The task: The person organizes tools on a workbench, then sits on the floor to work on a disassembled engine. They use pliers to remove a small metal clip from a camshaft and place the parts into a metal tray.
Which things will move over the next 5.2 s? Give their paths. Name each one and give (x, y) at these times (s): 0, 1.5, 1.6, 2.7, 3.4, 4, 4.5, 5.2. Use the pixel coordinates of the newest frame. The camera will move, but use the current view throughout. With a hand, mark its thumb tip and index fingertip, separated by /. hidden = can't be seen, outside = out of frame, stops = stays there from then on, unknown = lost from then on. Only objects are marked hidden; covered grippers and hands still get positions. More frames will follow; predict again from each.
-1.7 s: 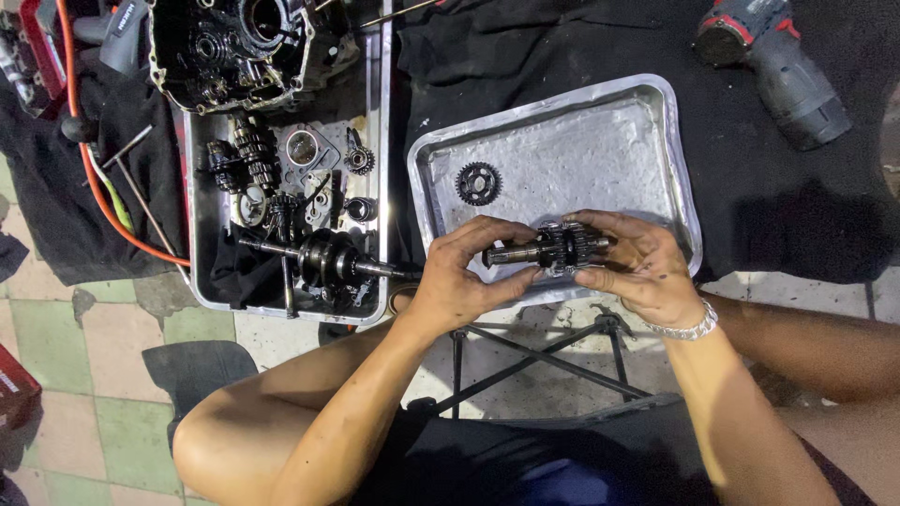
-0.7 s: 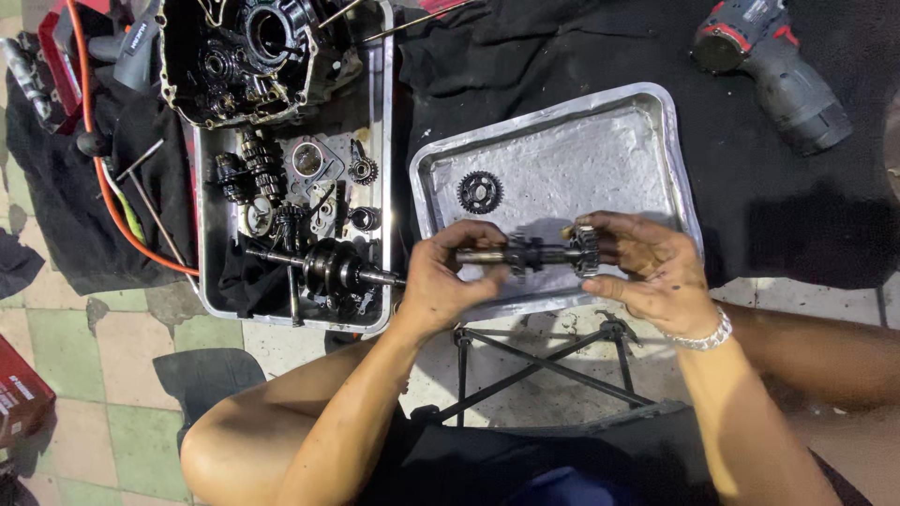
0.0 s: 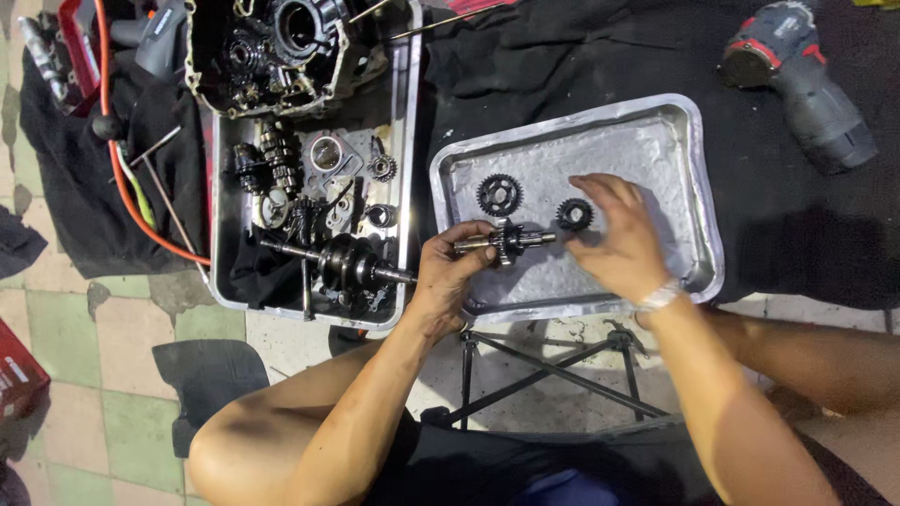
metal gear shaft: (506, 242) (524, 260) (525, 257) (542, 261) (540, 256) (536, 260) (541, 257) (534, 245)
left hand: (496, 251)/(494, 229) (528, 303)/(525, 232) (528, 300)/(525, 229) (515, 286)/(510, 252) (500, 279)/(498, 250) (497, 271)/(504, 247) (497, 267)/(506, 253) (491, 249)/(502, 276)
right hand: (562, 245)/(568, 184) (543, 282)/(544, 238) (545, 281)/(542, 237) (554, 290)/(554, 246) (564, 284)/(564, 239) (542, 291)/(547, 239) (544, 290)/(550, 240) (550, 274)/(550, 243)

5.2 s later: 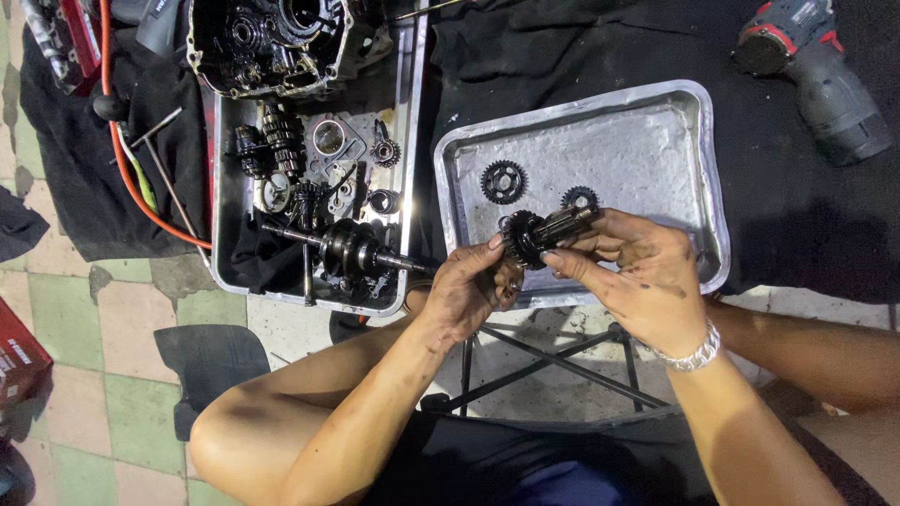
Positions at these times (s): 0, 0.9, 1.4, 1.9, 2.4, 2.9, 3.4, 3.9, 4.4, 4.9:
metal gear shaft: (537, 233) (544, 235) (544, 234) (552, 235) (598, 236) (601, 222) stops
large black cloth: (675, 67) (675, 67) (675, 67) (675, 67) (675, 67) (682, 34) (617, 30) (629, 45) stops
left hand: (493, 238)/(504, 266) (492, 242)/(504, 261) (491, 242)/(504, 261) (507, 246)/(516, 263) (450, 200)/(509, 222) (508, 101)/(514, 43) (513, 86)/(512, 76) (433, 152)/(431, 134) (490, 272)/(478, 277) (259, 332)/(258, 286)
right hand: (553, 262)/(554, 232) (565, 256)/(560, 226) (565, 258)/(561, 229) (561, 240)/(561, 219) (605, 232)/(614, 227) (549, 92)/(550, 15) (538, 88)/(545, 72) (613, 115)/(602, 67) (631, 230)/(630, 206) (306, 311)/(338, 272)

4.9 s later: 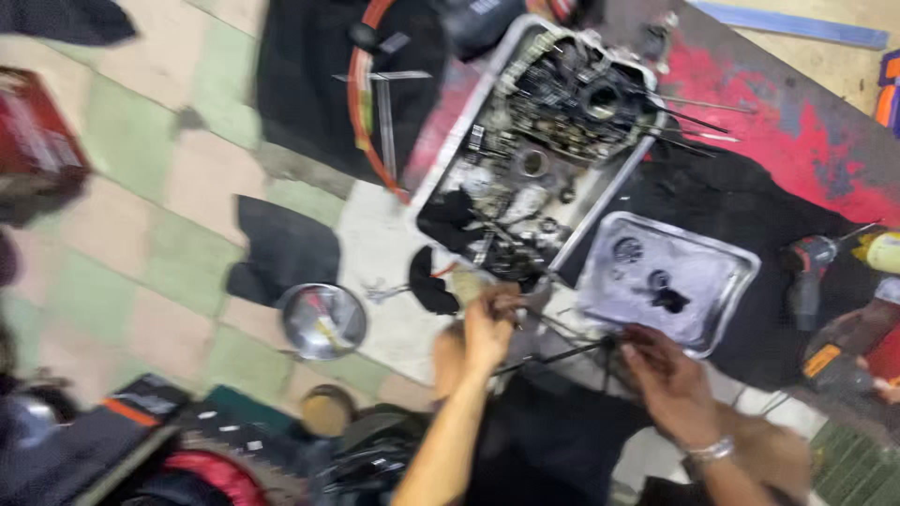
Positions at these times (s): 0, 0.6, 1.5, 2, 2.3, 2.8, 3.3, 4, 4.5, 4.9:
left hand: (512, 312)/(518, 285) outside/(1, 301) outside outside unknown
right hand: (623, 350)/(624, 329) (199, 235)/(219, 194) outside outside unknown

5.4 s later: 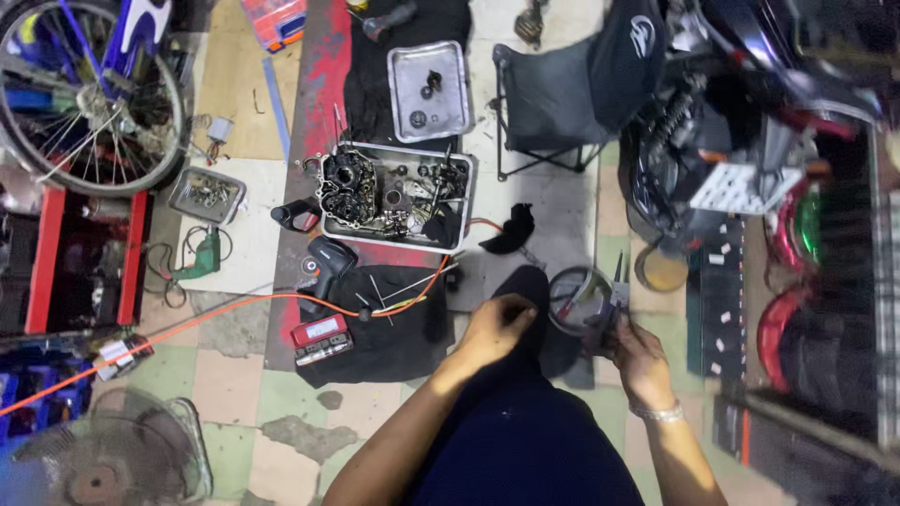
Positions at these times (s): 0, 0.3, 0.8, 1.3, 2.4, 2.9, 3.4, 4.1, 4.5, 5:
dark green-handled circlip pliers: (615, 302) (601, 196) outside outside (472, 78) (446, 22) (437, 13) (430, 30) (433, 40) (440, 58)
left hand: (531, 314)/(531, 310) (539, 230)/(536, 229) (492, 50)/(492, 59) (455, 45)/(457, 52) (461, 99)/(466, 97) (440, 56)/(442, 48) (442, 75)/(426, 82) (451, 69)/(435, 82) (455, 77)/(441, 92) (460, 68)/(444, 83)
right hand: (627, 315)/(600, 321) (617, 203)/(594, 216) (520, 2)/(513, 30) outside (474, 82)/(480, 92) outside outside (431, 41)/(422, 41) (436, 55)/(416, 41) (444, 71)/(440, 74)

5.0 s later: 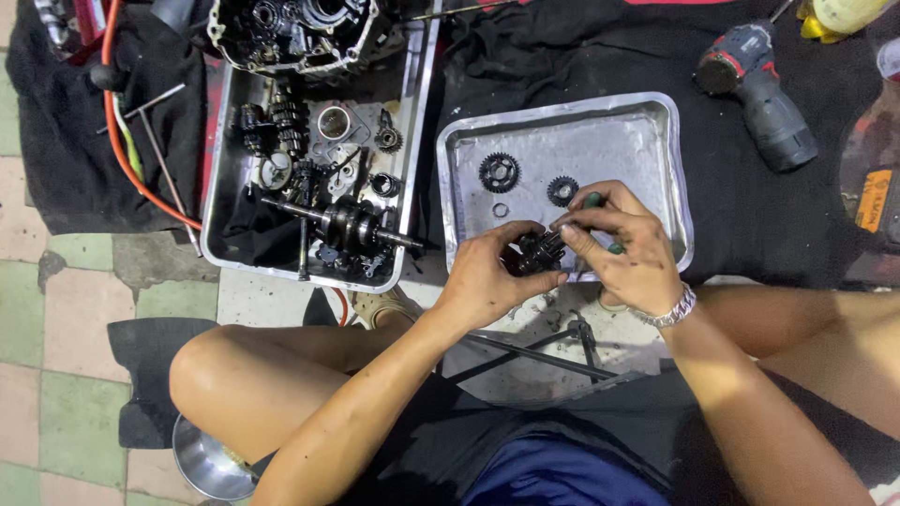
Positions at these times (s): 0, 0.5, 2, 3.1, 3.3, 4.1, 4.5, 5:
metal gear shaft: (539, 250) (549, 247) (541, 257) (544, 247) (516, 233) (413, 142) hidden hidden
dark green-handled circlip pliers: (591, 222) (606, 224) (648, 249) (676, 266) (746, 193) (650, 73) (650, 73) hidden
left hand: (564, 283)/(539, 232) (571, 270)/(560, 239) (562, 280)/(560, 238) (552, 273)/(549, 233) (528, 248)/(521, 217) (451, 194)/(452, 156) unknown
right hand: (565, 235)/(565, 221) (586, 226)/(585, 217) (796, 267)/(774, 257) (784, 285)/(776, 251) (735, 162)/(772, 130) (674, 192)/(727, 159) (374, 271)/(428, 234) unknown

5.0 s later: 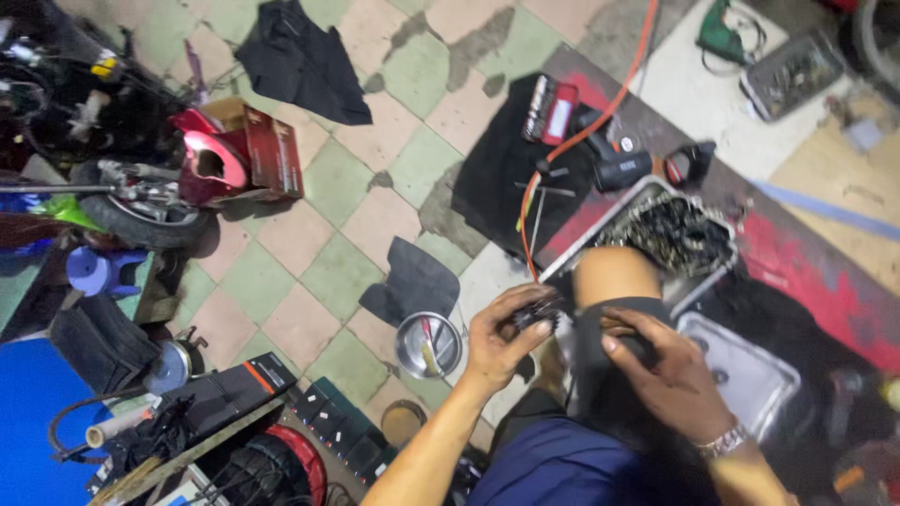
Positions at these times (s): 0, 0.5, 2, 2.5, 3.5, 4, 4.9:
metal gear shaft: (537, 313) (368, 157) outside outside outside outside (526, 275)
bright green-handled pliers: hidden hidden hidden hidden outside (410, 34) (417, 364)
left hand: (548, 328)/(546, 298) (372, 169)/(365, 152) outside outside outside outside (514, 278)/(524, 288)
right hand: (610, 348)/(614, 318) (393, 133)/(396, 122) outside outside outside (409, 2)/(415, 16) (403, 356)/(423, 362)

